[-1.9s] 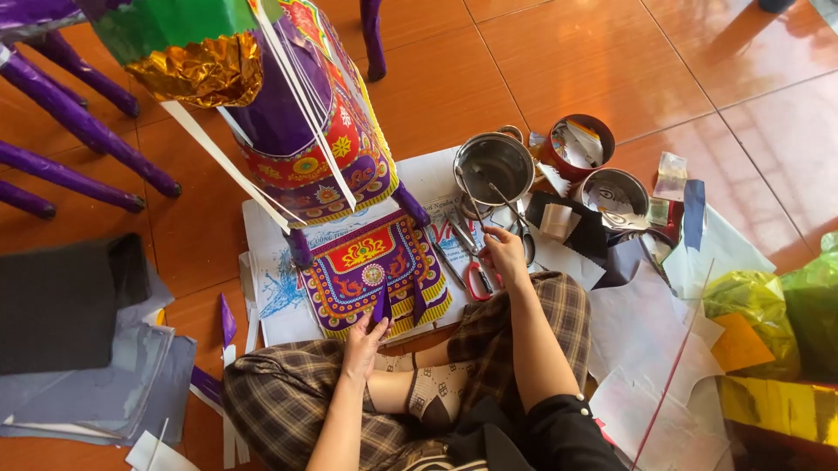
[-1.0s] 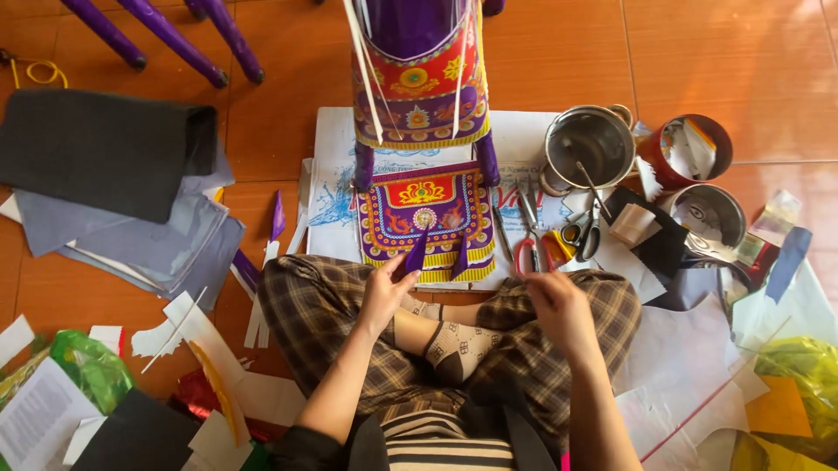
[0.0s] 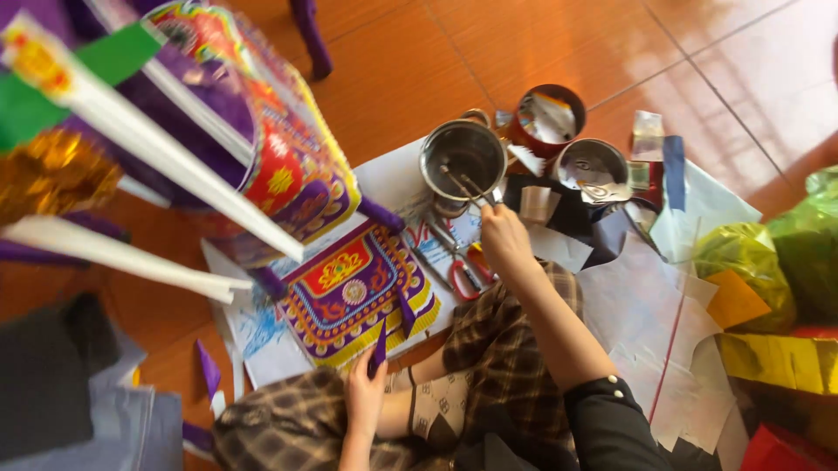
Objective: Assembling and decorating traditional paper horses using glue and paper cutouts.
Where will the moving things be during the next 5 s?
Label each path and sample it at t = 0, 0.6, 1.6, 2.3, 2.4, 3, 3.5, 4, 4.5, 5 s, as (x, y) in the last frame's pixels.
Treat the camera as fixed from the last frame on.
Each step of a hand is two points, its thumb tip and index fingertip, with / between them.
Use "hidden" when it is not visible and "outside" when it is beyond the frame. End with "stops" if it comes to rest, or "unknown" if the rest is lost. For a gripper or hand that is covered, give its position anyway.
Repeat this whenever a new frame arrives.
small packet of gold foil cutouts: hidden hidden (515, 217) (496, 226) (497, 219) (496, 228) stops
right hand: (499, 228)/(489, 226) (551, 149)/(539, 133) (517, 228)/(520, 230) (512, 223)/(506, 225) (509, 220)/(504, 223) (506, 218)/(498, 216) (437, 310)/(429, 311) (399, 352)/(385, 350) (406, 330)/(406, 331) (395, 347)/(396, 343)

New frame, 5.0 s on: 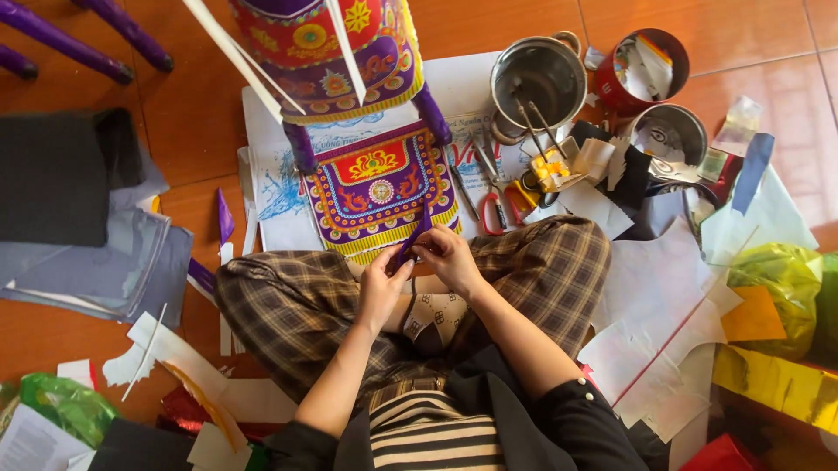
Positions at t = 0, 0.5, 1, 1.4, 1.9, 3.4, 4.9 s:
purple paper horse ear: (403, 254) (400, 255) (403, 259) (400, 257) (372, 235) hidden hidden
purple paper horse ear: (424, 220) (424, 220) (424, 220) (424, 220) (424, 226) (396, 231) (350, 234)
thin glue applicator stick: (529, 127) (529, 127) (529, 127) (529, 127) (529, 127) (527, 108) (413, 255)
left hand: (412, 262)/(408, 245) (404, 255)/(405, 255) (405, 258)/(409, 259) (402, 262)/(405, 260) (368, 235)/(362, 232) (393, 239)/(403, 244) (364, 250)/(354, 237)
right hand: (412, 248)/(415, 244) (413, 247)/(431, 215) (411, 248)/(425, 204) (415, 244)/(425, 203) (438, 242)/(424, 238) (530, 135)/(527, 132) (447, 275)/(429, 264)

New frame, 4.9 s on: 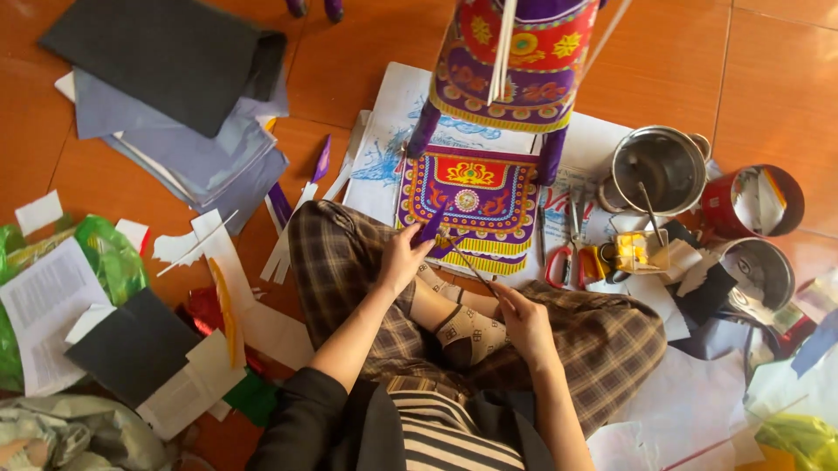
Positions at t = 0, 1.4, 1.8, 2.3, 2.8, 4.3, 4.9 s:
purple paper horse ear: (431, 225) (465, 255) (466, 256) (467, 254) (464, 251) (515, 267) (515, 270)
thin glue applicator stick: (474, 270) (637, 213) stops
left hand: (439, 244)/(434, 229) (461, 267)/(462, 252) (461, 271)/(459, 252) (459, 270)/(460, 254) (458, 269)/(460, 252) (511, 269)/(511, 271) (504, 268)/(502, 269)
right hand: (503, 301)/(491, 284) (696, 245)/(693, 242) (641, 260)/(634, 241) (650, 269)/(642, 247) (667, 263)/(668, 261) (521, 263)/(518, 251) (519, 265)/(520, 252)

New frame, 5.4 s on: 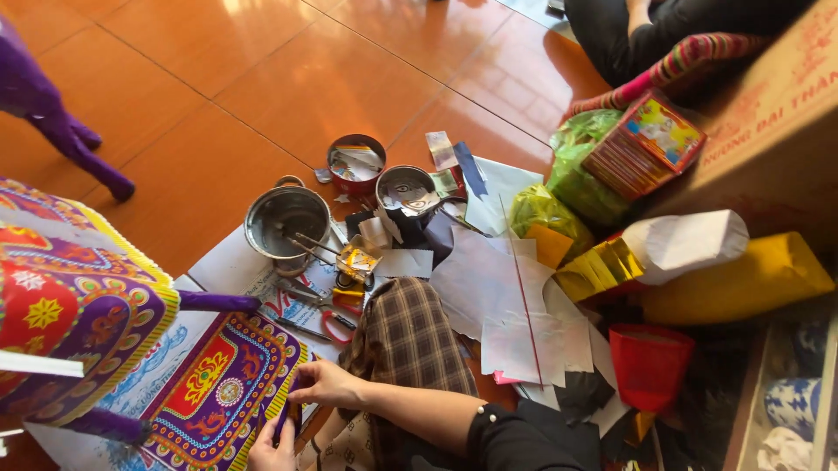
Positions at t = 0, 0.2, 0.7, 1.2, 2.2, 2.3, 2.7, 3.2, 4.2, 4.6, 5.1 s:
purple paper horse ear: hidden hidden hidden (263, 434) (207, 442) (213, 442) (244, 438) (243, 441) (223, 439) (227, 443) (226, 445)
purple paper horse ear: (287, 416) (285, 418) (287, 424) (296, 424) (258, 433) (258, 433) (258, 433) (278, 421) (263, 423) stops
thin glue applicator stick: (312, 251) (312, 251) (312, 251) (312, 251) (312, 251) (312, 251) (312, 251) (312, 251) (281, 241) (276, 270) (270, 266)
left hand: (291, 418)/(290, 417) (289, 425)/(284, 424) (292, 428)/(290, 425) (316, 461)/(314, 428) (252, 470)/(252, 439) (260, 468)/(260, 439) (279, 458)/(275, 451) (286, 425)/(289, 416) (273, 423)/(277, 422) (275, 428)/(275, 422) (271, 431)/(269, 427)
right hand: (288, 398)/(285, 392) (289, 390)/(294, 386) (293, 395)/(285, 378) (293, 396)/(283, 375) (296, 382)/(289, 362) (294, 384)/(289, 365) (294, 388)/(286, 371) (291, 427)/(276, 407) (327, 244)/(321, 245) (312, 288)/(306, 285) (304, 287)/(295, 283)

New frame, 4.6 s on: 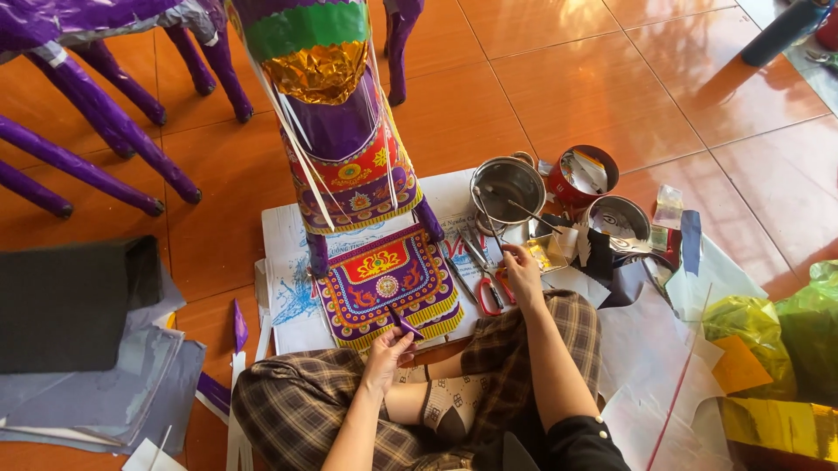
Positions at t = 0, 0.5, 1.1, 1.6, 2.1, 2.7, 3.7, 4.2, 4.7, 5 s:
purple paper horse ear: (399, 322) (395, 323) (401, 321) (404, 321) (395, 322) (389, 328) (316, 332) (329, 331) stops
purple paper horse ear: (409, 328) (402, 329) (402, 330) (403, 332) (399, 330) (394, 331) (337, 322) (352, 318) stops
thin glue applicator stick: (490, 221) (488, 215) (490, 217) (493, 218) (488, 226) (485, 216) (396, 342) (408, 327) (406, 329) (412, 324)
left hand: (412, 336)/(413, 332) (407, 337)/(406, 333) (403, 336)/(404, 333) (400, 334)/(401, 336) (399, 337)/(402, 335) (397, 340)/(398, 339) (350, 329)/(355, 324) (355, 339)/(364, 341) (360, 345)/(370, 349) (363, 346)/(371, 349)
right hand: (505, 253)/(498, 247) (500, 248)/(492, 240) (487, 250)/(488, 235) (501, 251)/(495, 236) (491, 250)/(488, 242) (494, 249)/(489, 237) (440, 352)/(425, 342) (445, 338)/(433, 327) (447, 338)/(437, 332) (450, 332)/(441, 324)

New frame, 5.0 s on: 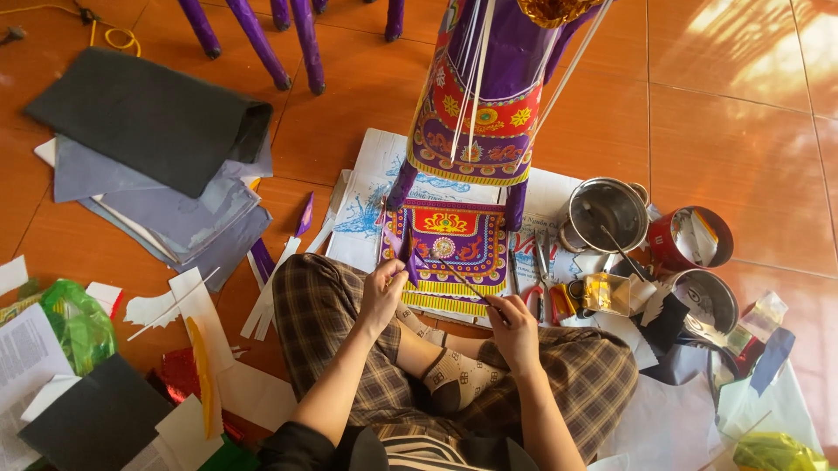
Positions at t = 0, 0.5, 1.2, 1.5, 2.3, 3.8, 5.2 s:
purple paper horse ear: (393, 249) (391, 238) (449, 261) (455, 255) outside outside outside
purple paper horse ear: (410, 255) (403, 246) (451, 269) (471, 252) outside outside outside
thin glue applicator stick: (463, 280) (469, 275) (615, 245) stops
left hand: (406, 279)/(411, 285) (398, 266)/(405, 269) (439, 295)/(444, 289) (441, 290)/(455, 265) outside outside outside
right hand: (490, 307)/(486, 296) (485, 299)/(482, 294) (448, 292)/(437, 272) (458, 281)/(459, 279) outside outside outside

